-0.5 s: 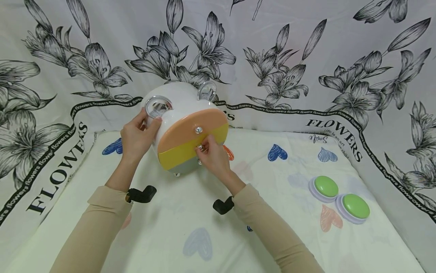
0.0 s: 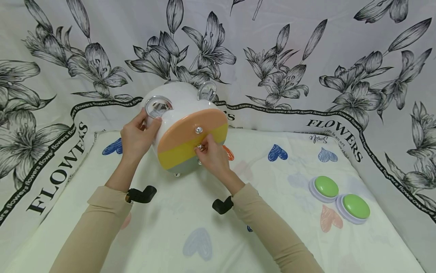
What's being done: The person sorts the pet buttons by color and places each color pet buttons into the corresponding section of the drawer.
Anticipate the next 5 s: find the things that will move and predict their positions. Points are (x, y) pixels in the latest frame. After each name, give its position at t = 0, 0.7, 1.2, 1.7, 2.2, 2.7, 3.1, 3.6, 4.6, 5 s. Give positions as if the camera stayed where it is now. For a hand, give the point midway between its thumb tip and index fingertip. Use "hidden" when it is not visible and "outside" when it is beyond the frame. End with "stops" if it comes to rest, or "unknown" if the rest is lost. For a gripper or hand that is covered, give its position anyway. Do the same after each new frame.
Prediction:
grey-green drawer: (191, 165) (191, 165) (191, 165) (191, 165) (193, 163) (195, 163) (198, 162) (200, 164) (203, 168) (204, 170)
right hand: (194, 147) (195, 151) (197, 162) (195, 163) (195, 163) (197, 165) (200, 168) (203, 172) (211, 182) (213, 185)

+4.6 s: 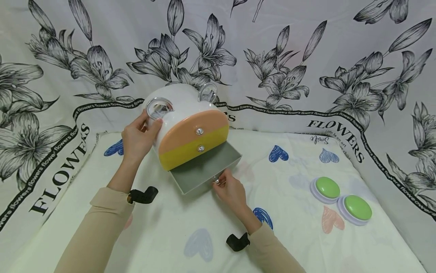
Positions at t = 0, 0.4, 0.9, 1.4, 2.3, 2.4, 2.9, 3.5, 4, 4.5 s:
right hand: (212, 183) (213, 186) (215, 190) (216, 191) (218, 195) (219, 195) (220, 197) (222, 197) (254, 185) (301, 178)

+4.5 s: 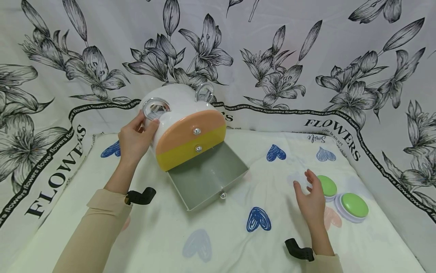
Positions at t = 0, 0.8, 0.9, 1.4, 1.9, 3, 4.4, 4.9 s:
green pet button: (325, 187) (322, 187) (322, 187) (322, 187) (319, 183) (273, 162) (210, 166) (201, 170)
right hand: (298, 177) (324, 183) (324, 184) (323, 186) (320, 183) (272, 162) (207, 166) (197, 168)

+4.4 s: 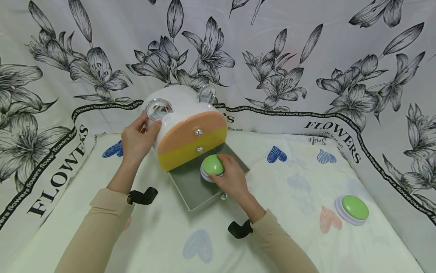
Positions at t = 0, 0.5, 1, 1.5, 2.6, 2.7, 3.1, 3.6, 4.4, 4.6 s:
green pet button: (212, 167) (202, 170) (201, 171) (200, 172) (204, 173) stops
right hand: (209, 166) (198, 169) (196, 170) (196, 170) (218, 167) (221, 167) (242, 171) (273, 174) (328, 183) (340, 186)

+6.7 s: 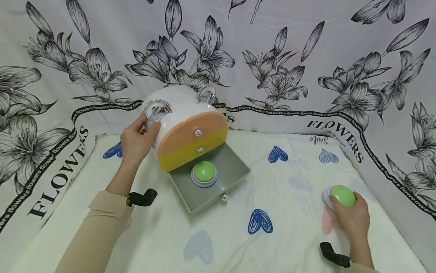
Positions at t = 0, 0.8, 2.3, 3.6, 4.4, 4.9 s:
green pet button: (340, 197) (306, 177) (239, 163) (224, 170) (219, 176) (218, 178)
right hand: (343, 196) (305, 174) (236, 161) (218, 169) (214, 175) (212, 178)

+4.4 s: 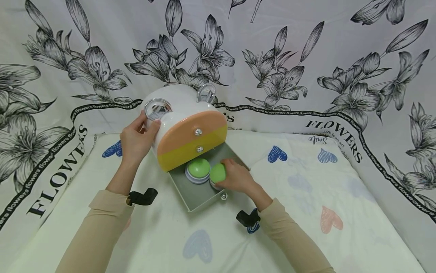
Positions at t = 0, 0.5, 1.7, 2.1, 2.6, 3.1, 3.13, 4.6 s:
right hand: (213, 174) (212, 177) (222, 167) (231, 180) (231, 194) (223, 197) (222, 197) (214, 192)

